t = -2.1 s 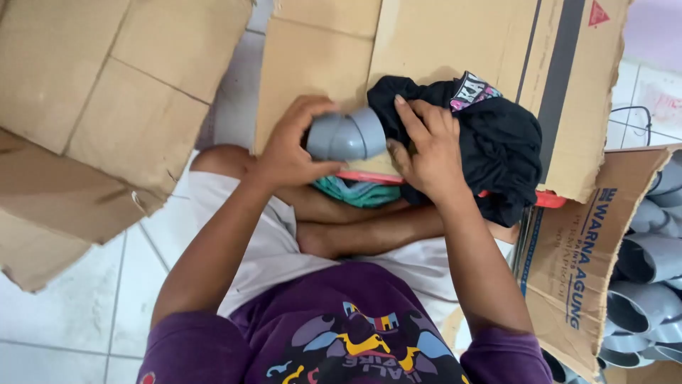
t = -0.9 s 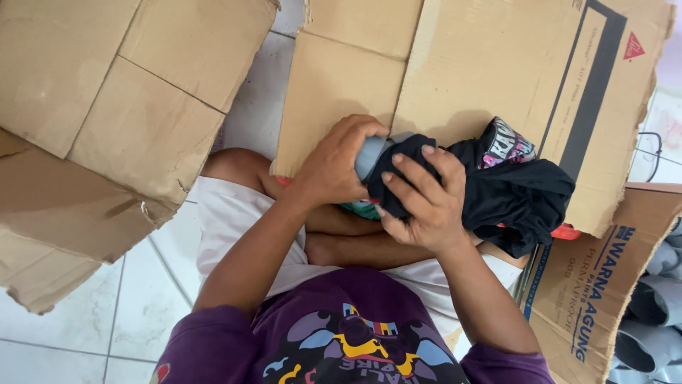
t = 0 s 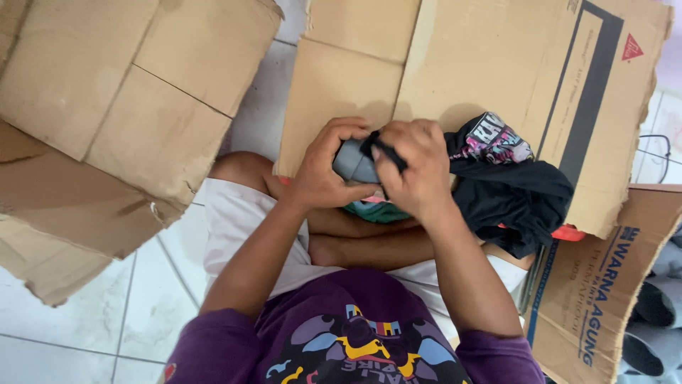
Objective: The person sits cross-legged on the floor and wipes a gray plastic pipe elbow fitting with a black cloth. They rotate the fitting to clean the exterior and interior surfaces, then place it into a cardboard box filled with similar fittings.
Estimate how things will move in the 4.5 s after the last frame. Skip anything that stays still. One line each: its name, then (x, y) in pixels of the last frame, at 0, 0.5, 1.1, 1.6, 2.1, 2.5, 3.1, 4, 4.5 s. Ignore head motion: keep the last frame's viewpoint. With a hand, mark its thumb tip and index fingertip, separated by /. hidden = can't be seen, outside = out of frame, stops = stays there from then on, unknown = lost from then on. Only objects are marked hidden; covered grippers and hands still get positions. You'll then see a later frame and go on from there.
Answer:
gray plastic pipe elbow: (361, 161) (372, 167) (368, 168) (370, 161) (375, 156) (379, 164) (380, 167) (383, 176) (384, 164)
left hand: (382, 185)/(366, 136) (385, 200)/(376, 123) (380, 193)/(375, 131) (385, 182)/(382, 126) (392, 181)/(392, 145) (388, 187)/(382, 150) (385, 185)/(382, 159) (381, 196)/(386, 164) (388, 189)/(389, 157)
right hand: (372, 149)/(377, 141) (387, 182)/(388, 172) (358, 191)/(359, 164) (380, 142)/(376, 131) (390, 188)/(387, 177) (402, 146)/(397, 143) (400, 153)/(402, 148) (402, 153)/(398, 148) (394, 183)/(396, 172)

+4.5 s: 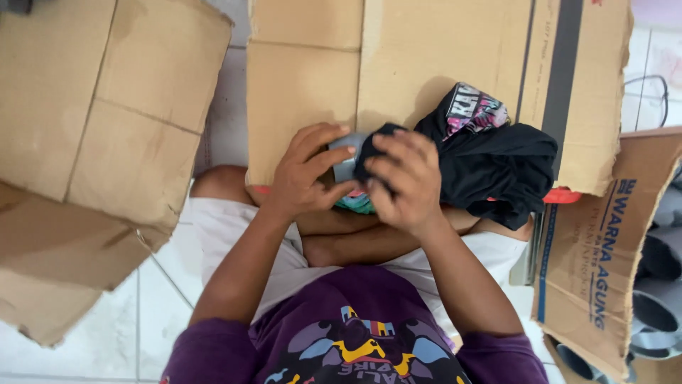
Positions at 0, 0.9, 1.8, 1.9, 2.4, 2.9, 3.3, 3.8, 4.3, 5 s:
left hand: (363, 181)/(357, 149) (362, 174)/(352, 137) (364, 177)/(356, 142) (363, 180)/(356, 151) (364, 175)/(361, 153) (366, 182)/(343, 141) (366, 181)/(346, 148) (358, 177)/(347, 144) (360, 183)/(345, 149) (363, 183)/(339, 150)
right hand: (368, 175)/(368, 163) (373, 140)/(374, 140) (373, 176)/(366, 169) (389, 145)/(380, 136) (369, 192)/(364, 172) (366, 171)/(369, 164) (381, 144)/(387, 142) (359, 176)/(360, 175) (356, 198)/(346, 173) (363, 160)/(345, 145)

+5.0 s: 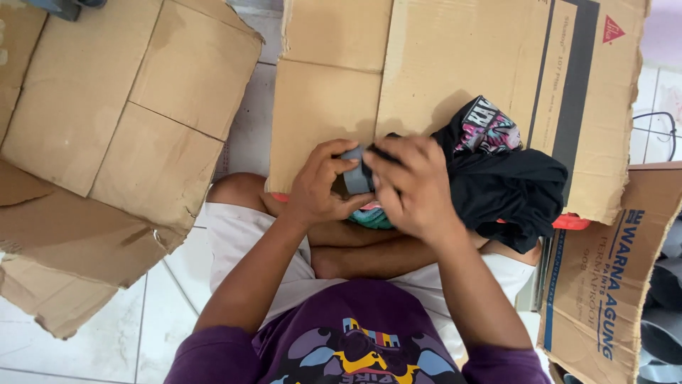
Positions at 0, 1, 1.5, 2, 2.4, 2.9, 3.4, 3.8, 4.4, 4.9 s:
gray plastic pipe elbow: (358, 171) (368, 169) (367, 164) (364, 169) (360, 165) (357, 160) (354, 166) (349, 157) (357, 157) (363, 165)
black cloth with colorful print: (494, 177) (495, 177) (495, 178) (495, 178) (491, 180) (486, 177) (485, 176) (478, 174) (489, 176) (493, 176)
left hand: (377, 197)/(356, 164) (376, 192)/(359, 165) (386, 199)/(371, 167) (378, 196)/(377, 172) (373, 190)/(365, 162) (378, 186)/(354, 150) (376, 185)/(351, 160) (374, 179)/(350, 155) (377, 184)/(358, 149) (383, 187)/(367, 152)
right hand: (379, 175)/(363, 159) (380, 200)/(372, 198) (404, 185)/(398, 155) (397, 183)/(388, 165) (370, 198)/(361, 196) (373, 183)/(376, 181) (359, 141)/(354, 138) (361, 187)/(347, 176) (373, 188)/(366, 169) (400, 169)/(387, 151)

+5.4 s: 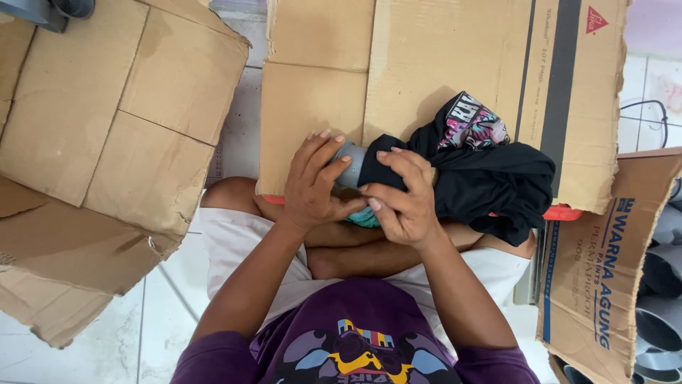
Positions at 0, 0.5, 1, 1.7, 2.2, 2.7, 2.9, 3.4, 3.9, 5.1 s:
gray plastic pipe elbow: (354, 165) (350, 161) (350, 160) (346, 159) (341, 149) (346, 150) (349, 150) (357, 139) (349, 157) (359, 157)
left hand: (375, 189)/(352, 156) (370, 181)/(356, 154) (371, 197)/(340, 154) (374, 194)/(334, 158) (342, 164)/(334, 148) (367, 187)/(342, 147) (364, 175)/(348, 146) (363, 169)/(332, 123) (364, 177)/(341, 131) (365, 179)/(340, 127)
right hand: (373, 198)/(362, 190) (380, 193)/(365, 171) (365, 159)/(360, 144) (360, 143)/(354, 140) (336, 182)/(328, 174) (360, 181)/(349, 168) (362, 194)/(351, 187) (383, 140)/(376, 135) (364, 187)/(354, 182) (379, 193)/(370, 184)

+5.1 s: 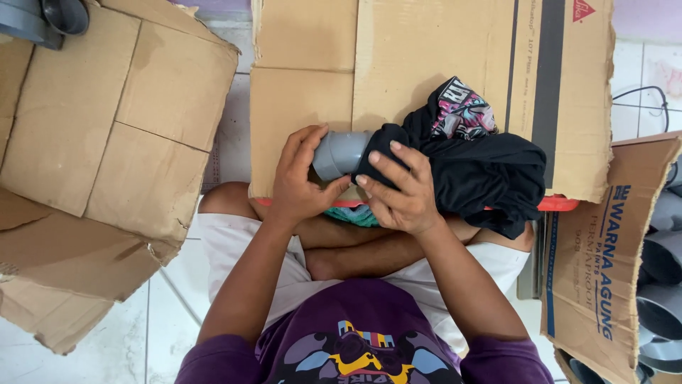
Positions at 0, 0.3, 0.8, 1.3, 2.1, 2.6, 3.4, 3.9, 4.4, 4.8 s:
gray plastic pipe elbow: (345, 155) (348, 155) (345, 151) (340, 153) (335, 161) (339, 160) (343, 161) (341, 154) (370, 131) (384, 135)
black cloth with colorful print: (470, 160) (474, 161) (470, 162) (464, 163) (463, 164) (459, 161) (458, 159) (461, 163) (490, 157) (504, 157)
left hand: (353, 177)/(324, 126) (350, 179)/(334, 133) (345, 176)/(339, 141) (338, 170)/(346, 161) (358, 188)/(337, 160) (362, 188)/(339, 164) (360, 189)/(338, 166) (366, 196)/(348, 161) (387, 160)/(372, 125) (398, 174)/(388, 129)
right hand: (368, 189)/(358, 181) (381, 144)/(372, 131) (355, 184)/(352, 181) (368, 158)/(367, 144) (351, 135)/(349, 135) (365, 144)/(358, 138) (371, 154)/(364, 145) (353, 188)/(356, 167) (388, 150)/(390, 131) (394, 154)/(397, 145)

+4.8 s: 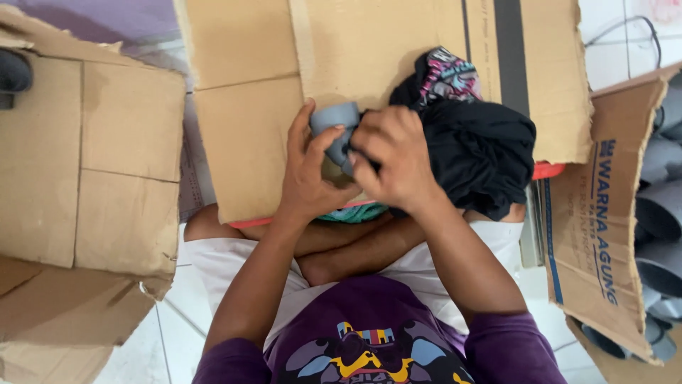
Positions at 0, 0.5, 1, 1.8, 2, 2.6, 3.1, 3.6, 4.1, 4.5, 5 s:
gray plastic pipe elbow: (338, 133) (326, 151) (327, 148) (309, 156) (313, 154) (314, 165) (311, 167) (307, 161) (308, 176) (308, 181) (308, 175)
black cloth with colorful print: (464, 137) (452, 144) (450, 143) (453, 146) (451, 146) (445, 144) (434, 153) (440, 152) (444, 154) stops
left hand: (363, 169)/(339, 127) (348, 182)/(325, 138) (333, 183)/(320, 154) (336, 179)/(282, 146) (325, 174)/(293, 149) (322, 184)/(306, 165) (316, 189)/(290, 151) (314, 182)/(287, 147) (321, 192)/(300, 174) (331, 197)/(308, 158) (334, 191)/(308, 155)
right hand: (348, 154)/(351, 143) (343, 146)/(344, 141) (364, 147)/(365, 133) (363, 171)/(350, 170) (378, 153)/(384, 139) (331, 153)/(331, 137) (324, 199)/(319, 192) (326, 141)/(315, 129) (335, 153)/(329, 141) (331, 193)/(327, 174) (326, 190)/(323, 176)

